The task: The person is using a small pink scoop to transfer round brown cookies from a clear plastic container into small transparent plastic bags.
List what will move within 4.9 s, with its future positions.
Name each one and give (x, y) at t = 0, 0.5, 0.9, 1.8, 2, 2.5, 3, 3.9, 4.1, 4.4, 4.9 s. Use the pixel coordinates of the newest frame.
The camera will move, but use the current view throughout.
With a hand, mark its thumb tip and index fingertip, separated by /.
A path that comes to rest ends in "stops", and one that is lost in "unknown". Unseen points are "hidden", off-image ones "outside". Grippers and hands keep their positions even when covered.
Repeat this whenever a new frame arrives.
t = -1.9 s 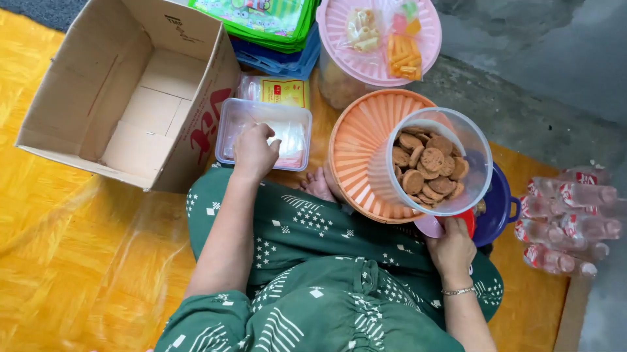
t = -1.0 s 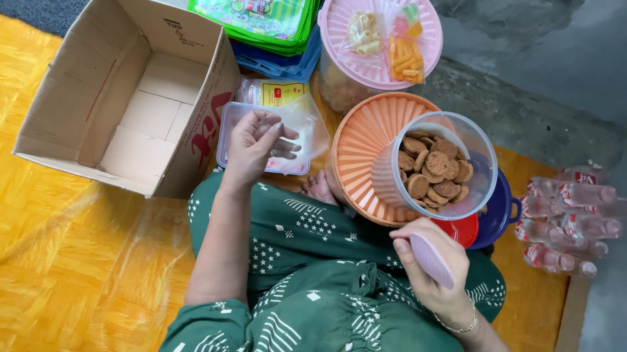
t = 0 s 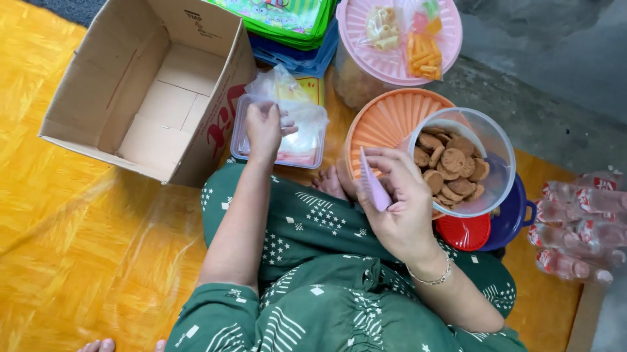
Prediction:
pink plastic scoop: (373, 186) (374, 201) (374, 201) (352, 208) (356, 208) (352, 209) (335, 196) (297, 155) (288, 157) (276, 150) (271, 142)
clear plastic bag: (291, 106) (292, 127) (293, 131) (289, 127) (288, 127) (286, 136) (294, 123) (296, 130) (296, 130) (296, 126) (294, 122)
left hand: (274, 105)/(270, 104) (264, 142)/(255, 134) (272, 153)/(252, 137) (254, 137)/(244, 122) (245, 146)/(241, 123) (251, 151)/(253, 138) (269, 135)/(259, 130) (284, 150)/(268, 134) (275, 147)/(269, 135) (277, 137)/(272, 130) (272, 143)/(273, 131)
right hand: (357, 180)/(363, 160) (357, 196)/(357, 184) (359, 199)/(358, 191) (342, 207)/(343, 206) (346, 210)/(345, 204) (343, 213)/(343, 207) (327, 202)/(326, 199) (302, 168)/(301, 164) (300, 168)/(300, 162) (287, 165)/(286, 157) (278, 157)/(282, 148)

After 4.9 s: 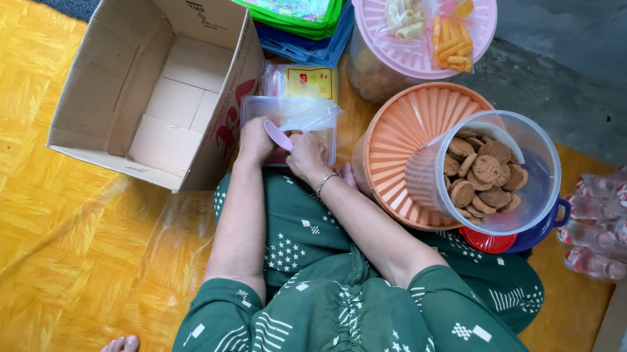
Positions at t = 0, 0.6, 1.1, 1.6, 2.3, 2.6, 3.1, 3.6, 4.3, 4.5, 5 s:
pink plastic scoop: (279, 137) (275, 130) (281, 132) (305, 133) (342, 104) (351, 111) (357, 110) (347, 110) (338, 122) (327, 125) (302, 149)
clear plastic bag: (304, 115) (303, 114) (301, 114) (297, 117) (282, 118) (281, 107) (280, 104) (281, 107) (292, 121) (293, 121) (299, 121)
left hand: (280, 138)/(282, 126) (277, 133)/(282, 124) (275, 129)/(277, 123) (283, 128)/(278, 120) (279, 128)/(277, 121) (293, 144)/(282, 120) (276, 125)/(270, 119) (261, 120)/(263, 120) (289, 131)/(264, 106) (313, 158)/(301, 123) (302, 159)/(295, 137)
right hand: (287, 153)/(292, 143) (288, 152)/(287, 147) (294, 153)/(290, 147) (296, 139)/(296, 141) (325, 97)/(322, 98) (334, 98)/(330, 101) (329, 104)/(339, 101) (324, 108)/(326, 102) (331, 122)/(332, 118) (319, 133)/(321, 128) (309, 168)/(316, 160)

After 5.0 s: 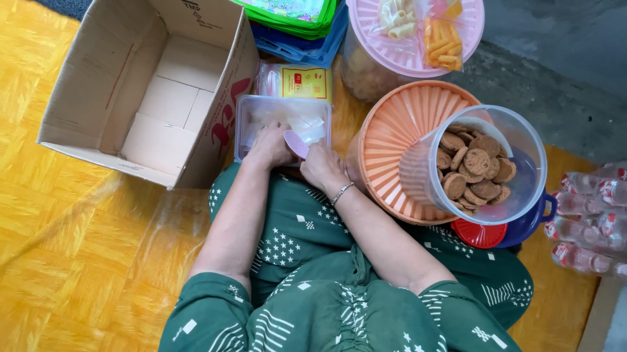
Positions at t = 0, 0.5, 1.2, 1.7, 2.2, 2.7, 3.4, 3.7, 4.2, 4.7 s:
pink plastic scoop: (297, 146) (289, 145) (295, 137) (314, 130) (386, 142) (513, 188) (573, 258) (571, 289) (536, 238) (505, 218)
clear zip bag with red seal line: hidden hidden (285, 133) (281, 138) (332, 159) (422, 205) (448, 278) (465, 257) (481, 231) (464, 210)
left hand: (297, 157)/(290, 135) (281, 141)/(286, 132) (278, 134)/(279, 130) (279, 120)/(276, 125) (294, 148)/(283, 122) (457, 197)/(460, 194) (501, 279)/(492, 270) (490, 247)/(472, 233) (498, 279)/(494, 197) (454, 219)/(467, 179)
right hand: (304, 164)/(311, 157) (292, 159)/(298, 145) (297, 156)/(303, 153) (296, 141)/(291, 137) (361, 146)/(347, 151) (461, 184)/(452, 170) (478, 282)/(502, 272) (505, 270)/(522, 253) (513, 232)/(500, 234) (469, 223)/(470, 228)

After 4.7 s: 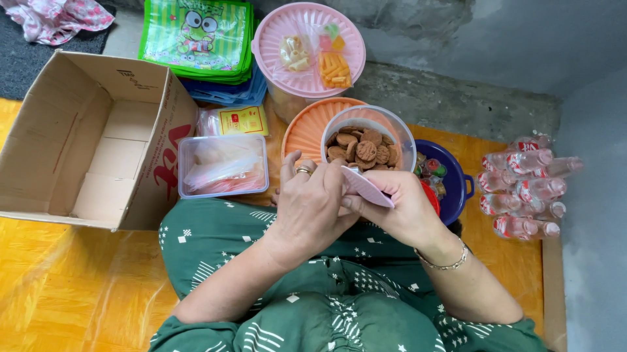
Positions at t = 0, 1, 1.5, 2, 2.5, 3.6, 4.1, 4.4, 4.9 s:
pink plastic scoop: (368, 188) (409, 140) (381, 157) (382, 157) (415, 131) (426, 121) (402, 139) (398, 139) (397, 139)
clear zip bag with red seal line: (345, 191) (309, 186) (309, 188) (316, 191) (319, 180) (316, 169) stops
round brown cookie: hidden hidden hidden (360, 178) (378, 150) hidden hidden hidden hidden
left hand: (349, 203)/(342, 166) (316, 201)/(306, 140) (317, 209)/(317, 158) (320, 209)/(325, 161) (323, 195)/(319, 153) (334, 170)/(307, 128) (331, 170)/(299, 130) (335, 174)/(305, 131) (334, 175)/(306, 134)
right hand: (346, 198)/(346, 202) (413, 143)/(409, 131) (385, 157)/(378, 151) (370, 176)/(376, 150) (385, 146)/(418, 133) (404, 126)/(432, 110) (373, 157)/(385, 131) (370, 161)/(389, 129) (377, 152)/(395, 138)

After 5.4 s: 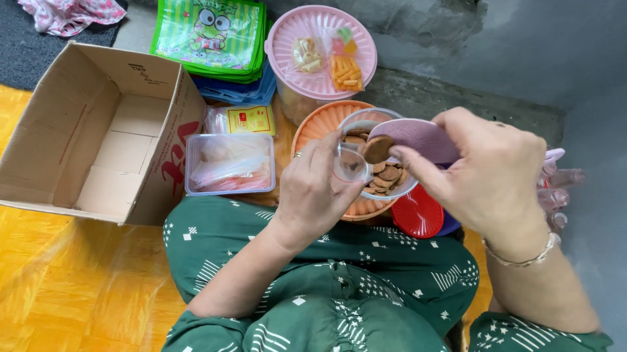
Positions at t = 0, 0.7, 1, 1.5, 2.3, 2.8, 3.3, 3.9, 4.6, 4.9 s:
pink plastic scoop: (436, 144) (374, 163) (451, 125) (457, 162) (413, 143) (398, 149) (396, 151) (418, 141) (428, 153) (423, 152)
clear zip bag with red seal line: (350, 164) (344, 177) (360, 157) (365, 150) (327, 143) (319, 147) (321, 147) (322, 150) (335, 162) (340, 166)
round brown cookie: hidden hidden (324, 169) (329, 169) (305, 174) (296, 176) (298, 177) (297, 177) (305, 185) (310, 187)
round brown cookie: (378, 149) (344, 160) (328, 165) (318, 148) (291, 152) (284, 153) (287, 153) (285, 154) (293, 167) (297, 169)
round brown cookie: hidden hidden hidden hidden hidden hidden (375, 165) (388, 148) (387, 155) (381, 156)
left hand: (363, 173)/(339, 132) (370, 180)/(350, 124) (333, 192)/(336, 173) (320, 149)/(327, 142) (298, 149)/(304, 142) (291, 155)/(295, 145) (295, 152)/(299, 144) (294, 153)/(299, 144) (307, 169)/(309, 156) (314, 171)/(314, 159)
right hand: (394, 149)/(436, 139) (361, 176)/(370, 160) (396, 134)/(406, 127) (394, 165)/(403, 151) (417, 144)/(414, 139) (382, 184)/(405, 152) (378, 181)/(405, 155) (397, 151)/(429, 142) (395, 158)/(443, 164) (390, 160)/(434, 159)

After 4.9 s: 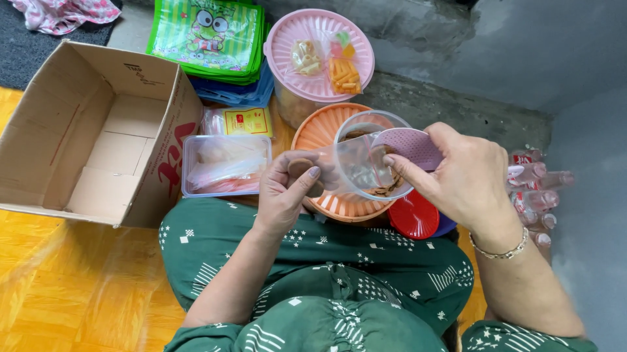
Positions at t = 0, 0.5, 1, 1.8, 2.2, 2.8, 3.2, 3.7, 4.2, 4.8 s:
pink plastic scoop: (423, 153) (395, 128) (380, 107) (382, 139) (389, 139) (400, 138) (400, 119) (402, 141) (409, 145) (415, 155)
clear zip bag with red seal line: (343, 166) (334, 160) (328, 159) (335, 158) (335, 159) (312, 149) (314, 153) (317, 155) (317, 154) (323, 154)
round brown cookie: (312, 187) (321, 184) (313, 187) (319, 190) (318, 188) (289, 185) (288, 188) (293, 188) stops
round brown cookie: (300, 169) (306, 167) (299, 168) (305, 169) (302, 170) (275, 165) (275, 165) (280, 166) (281, 164) (286, 163)
round brown cookie: (382, 156) (348, 144) (323, 161) (326, 164) (324, 158) (293, 153) (295, 155) (300, 157) (301, 156) (306, 155)
left hand: (317, 171)/(317, 159) (329, 174)/(312, 146) (321, 170)/(303, 149) (338, 177)/(328, 156) (335, 171)/(327, 163) (293, 159)/(294, 160) (295, 163)/(297, 164) (300, 162)/(302, 166) stops
right hand: (392, 160)/(434, 159) (358, 140)/(400, 113) (346, 136)/(369, 109) (362, 155)/(370, 129) (362, 159)/(370, 126) (396, 135)/(397, 122) (381, 125)/(370, 126) (385, 162)/(387, 144) (407, 148)/(397, 139) (382, 181)/(388, 152)

